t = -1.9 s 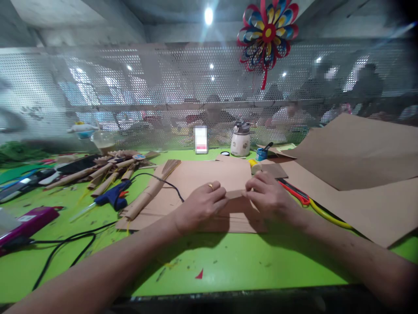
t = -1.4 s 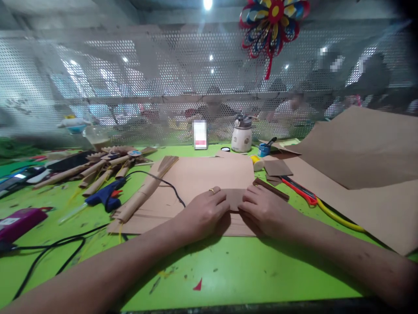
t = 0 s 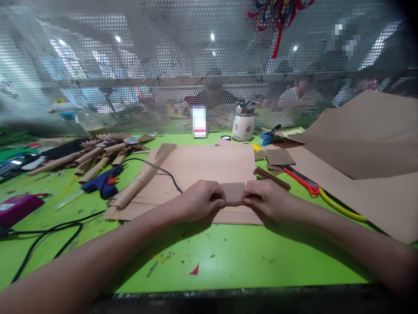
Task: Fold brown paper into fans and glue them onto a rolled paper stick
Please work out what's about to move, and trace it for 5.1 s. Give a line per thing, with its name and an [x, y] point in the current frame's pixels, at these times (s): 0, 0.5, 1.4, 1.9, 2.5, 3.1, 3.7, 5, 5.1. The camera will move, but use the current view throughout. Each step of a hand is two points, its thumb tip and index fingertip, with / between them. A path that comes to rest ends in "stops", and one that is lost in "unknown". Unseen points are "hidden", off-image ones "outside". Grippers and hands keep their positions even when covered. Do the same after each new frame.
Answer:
small brown paper rectangle: [234, 194] [233, 193] [232, 194] [231, 194] [231, 194] [229, 195] [228, 195] [234, 207] [235, 211]
left hand: [224, 202]/[224, 205] [224, 201]/[224, 204] [220, 200]/[221, 203] [223, 204]/[232, 206] [221, 208]/[233, 210] [225, 219]/[226, 217] [213, 217]/[216, 223] [220, 190]/[225, 200] [222, 192]/[229, 200]
right hand: [244, 200]/[245, 206] [245, 200]/[247, 204] [245, 202]/[238, 203] [245, 203]/[235, 204] [246, 203]/[236, 207] [251, 209]/[240, 208] [256, 209]/[247, 212] [251, 192]/[247, 198] [252, 197]/[250, 203]

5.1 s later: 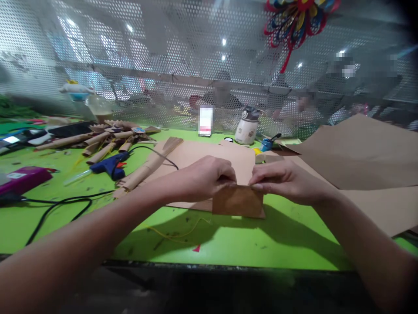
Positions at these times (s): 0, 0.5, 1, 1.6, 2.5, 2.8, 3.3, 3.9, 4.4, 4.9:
left hand: [227, 184]/[232, 192] [229, 190]/[228, 194] [230, 192]/[228, 195] [222, 192]/[222, 199] [229, 202]/[226, 205] [228, 204]/[225, 206] [229, 189]/[226, 196] [235, 193]/[234, 197] [233, 194]/[233, 198] [225, 198]/[231, 199]
right hand: [254, 189]/[251, 195] [239, 192]/[238, 196] [237, 193]/[237, 196] [240, 193]/[240, 198] [245, 202]/[242, 201] [246, 200]/[245, 203] [246, 202]/[241, 203] [243, 196]/[241, 200] [245, 195]/[248, 201] [247, 194]/[249, 199]

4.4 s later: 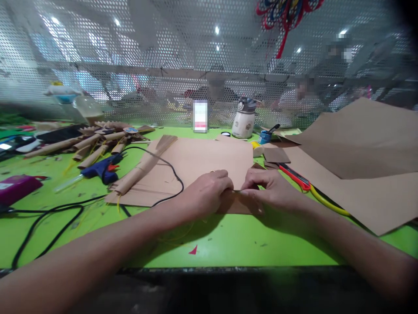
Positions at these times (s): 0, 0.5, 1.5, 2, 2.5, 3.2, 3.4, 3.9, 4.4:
small brown paper rectangle: [236, 201] [236, 200] [234, 198] [236, 194] [235, 186] stops
left hand: [229, 191]/[230, 195] [221, 196]/[228, 197] [220, 190]/[222, 193] [220, 187]/[225, 190] [220, 181]/[225, 184] [226, 193]/[224, 196] [228, 192]/[226, 196] [224, 189]/[223, 192] [224, 191]/[223, 192]
right hand: [241, 192]/[245, 198] [243, 191]/[245, 196] [251, 187]/[246, 189] [247, 183]/[262, 195] [251, 179]/[245, 180] [242, 195]/[241, 200] [240, 194]/[238, 199] [240, 190]/[243, 194] [240, 192]/[243, 193]

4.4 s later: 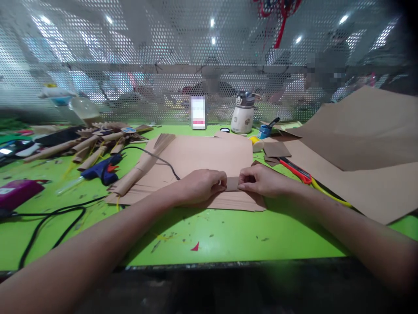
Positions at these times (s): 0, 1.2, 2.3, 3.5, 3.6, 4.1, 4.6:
small brown paper rectangle: [233, 184] [230, 185] [232, 185] [232, 196] stops
left hand: [224, 188]/[223, 189] [223, 195]/[229, 196] [224, 195]/[221, 199] [226, 189]/[228, 191] stops
right hand: [240, 188]/[243, 189] [244, 191]/[236, 195] unknown

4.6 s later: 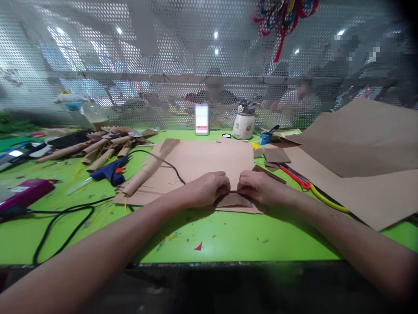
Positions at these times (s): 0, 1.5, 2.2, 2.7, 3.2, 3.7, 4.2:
left hand: [228, 190]/[229, 194] [233, 182]/[221, 198] [235, 189]/[225, 201] [232, 195]/[229, 199] [233, 197]/[228, 204] [226, 199]/[219, 206] [230, 201]/[220, 210]
right hand: [240, 190]/[240, 195] [241, 196]/[242, 202] [242, 195]/[233, 190] [241, 194]/[241, 198] [240, 197]/[236, 198] [239, 200]/[238, 204] [240, 201]/[244, 206]

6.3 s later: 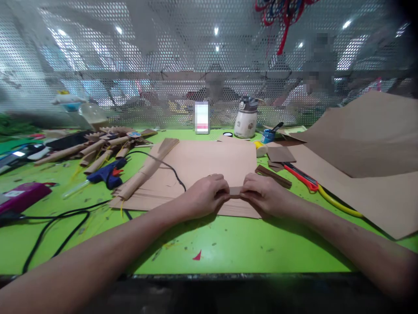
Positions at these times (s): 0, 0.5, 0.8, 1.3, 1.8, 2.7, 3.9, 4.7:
small brown paper rectangle: [235, 192] [234, 192] [235, 192] [236, 192] [234, 192] [235, 193] [236, 203] [235, 202]
left hand: [229, 195]/[227, 197] [226, 192]/[227, 195] [229, 192]/[232, 193] [228, 192]/[234, 193] [227, 200]/[235, 199] [216, 197]/[216, 203] [224, 196]/[226, 202] [234, 196]/[230, 197]

